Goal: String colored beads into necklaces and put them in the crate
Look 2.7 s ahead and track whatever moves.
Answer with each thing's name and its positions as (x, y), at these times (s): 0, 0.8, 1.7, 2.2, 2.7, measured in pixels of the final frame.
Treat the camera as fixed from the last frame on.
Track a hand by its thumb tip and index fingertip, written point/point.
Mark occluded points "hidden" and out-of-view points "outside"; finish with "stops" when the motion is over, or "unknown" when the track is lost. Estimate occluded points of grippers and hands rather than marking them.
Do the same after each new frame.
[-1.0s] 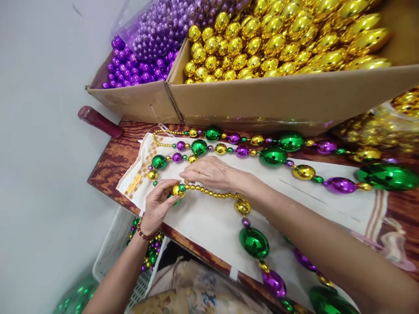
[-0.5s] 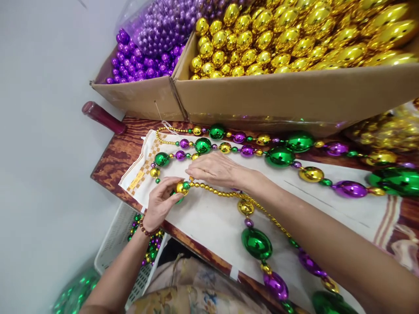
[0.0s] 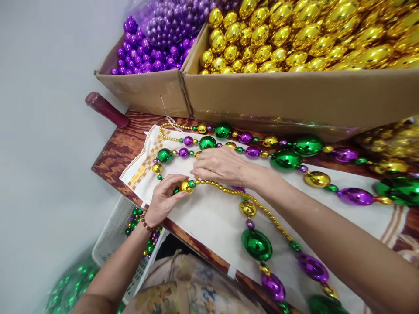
green, purple and gold bead necklace: (247, 208) (238, 207) (250, 216) (250, 217) (245, 218)
right hand: (192, 170)/(202, 175) (189, 185)/(207, 182) (373, 222)/(365, 216) (373, 223)/(363, 217) (368, 218)/(356, 212)

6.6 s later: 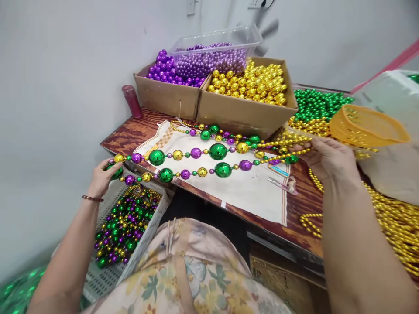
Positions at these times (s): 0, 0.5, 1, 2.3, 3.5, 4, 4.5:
green, purple and gold bead necklace: (206, 161) (197, 166) (162, 179) (115, 209) (114, 211) (122, 204) hidden
right hand: (303, 137)/(310, 141) (284, 142)/(287, 144) (223, 146)/(223, 144) (141, 183)/(140, 181) (152, 194)/(146, 194) (163, 202)/(157, 203) (211, 190)/(206, 194)

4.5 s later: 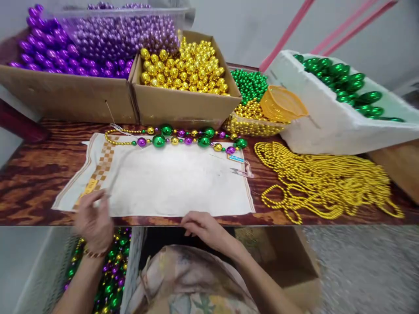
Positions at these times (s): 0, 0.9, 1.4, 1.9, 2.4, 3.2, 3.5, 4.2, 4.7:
long strand of small gold beads: (278, 199) (278, 199) (278, 199) (278, 199) (278, 199) (278, 199) (289, 201) (271, 201) (261, 201)
thin white thread: (111, 113) (118, 115) hidden hidden hidden (323, 276) (341, 280) (290, 205) (260, 183)
left hand: (109, 199)/(105, 187) (143, 144)/(142, 146) unknown
right hand: (189, 224)/(185, 229) (217, 208)/(214, 216) (231, 211)/(226, 214) (262, 219)/(254, 223) (281, 240)/(259, 230) (280, 212)/(274, 213) (269, 195)/(266, 196) (276, 187)/(272, 189) (231, 191)/(229, 194)

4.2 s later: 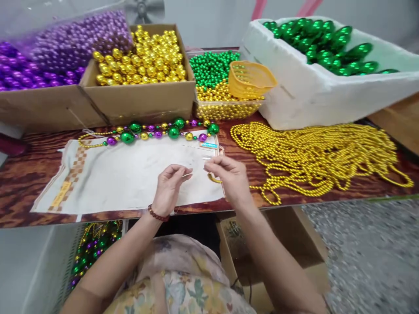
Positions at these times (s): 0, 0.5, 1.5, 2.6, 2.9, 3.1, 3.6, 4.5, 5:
long strand of small gold beads: (219, 179) (215, 181) (202, 183) (226, 184) (224, 180) (224, 180) (216, 179) (196, 180) (213, 180)
thin white thread: (189, 174) (181, 166) (194, 166) (187, 165) (188, 167) (187, 163) (185, 162) (182, 159) (168, 164)
left hand: (185, 168)/(183, 171) (180, 162)/(180, 166) (194, 169)/(191, 175) (189, 168)/(191, 170) (186, 168)/(188, 173) (185, 165)/(188, 169) (188, 163)/(188, 170) (180, 158)/(180, 162) (166, 153)/(169, 151)
right hand: (206, 163)/(207, 166) (180, 175)/(181, 178) (201, 165)/(197, 163) (192, 172)/(184, 165) (193, 171)/(189, 171) (192, 165)/(185, 167) (188, 160)/(187, 164) (190, 157)/(189, 155) (173, 168)/(170, 171)

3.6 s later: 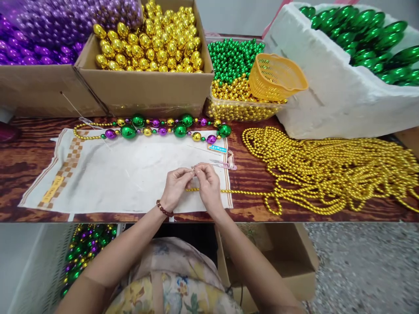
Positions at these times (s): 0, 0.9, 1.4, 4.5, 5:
long strand of small gold beads: (226, 191) (203, 191) (223, 193) (114, 227) (134, 219)
thin white thread: (193, 169) (192, 168) (175, 171) (69, 152) (106, 153)
left hand: (198, 172)/(196, 178) (190, 167)/(189, 171) (174, 160)/(178, 157) (49, 225)/(49, 229) (65, 218)/(69, 220)
right hand: (197, 168)/(195, 172) (201, 166)/(199, 162) (180, 175)/(175, 178) unknown

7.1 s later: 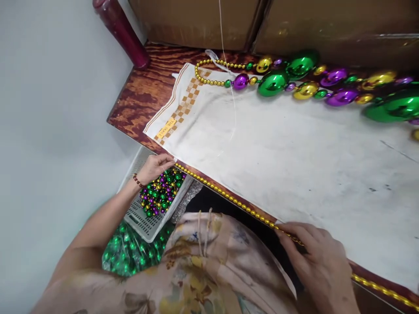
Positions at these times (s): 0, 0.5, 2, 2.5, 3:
long strand of small gold beads: (232, 200) (251, 185) hidden hidden (347, 210)
thin white thread: (234, 118) (227, 96) (268, 85) (253, 54) (223, 95)
left hand: (175, 163)/(174, 165) (187, 142)/(184, 140) (357, 215)/(309, 209) outside (232, 153)/(238, 149)
right hand: (280, 231)/(276, 230) (318, 238)/(314, 240) unknown

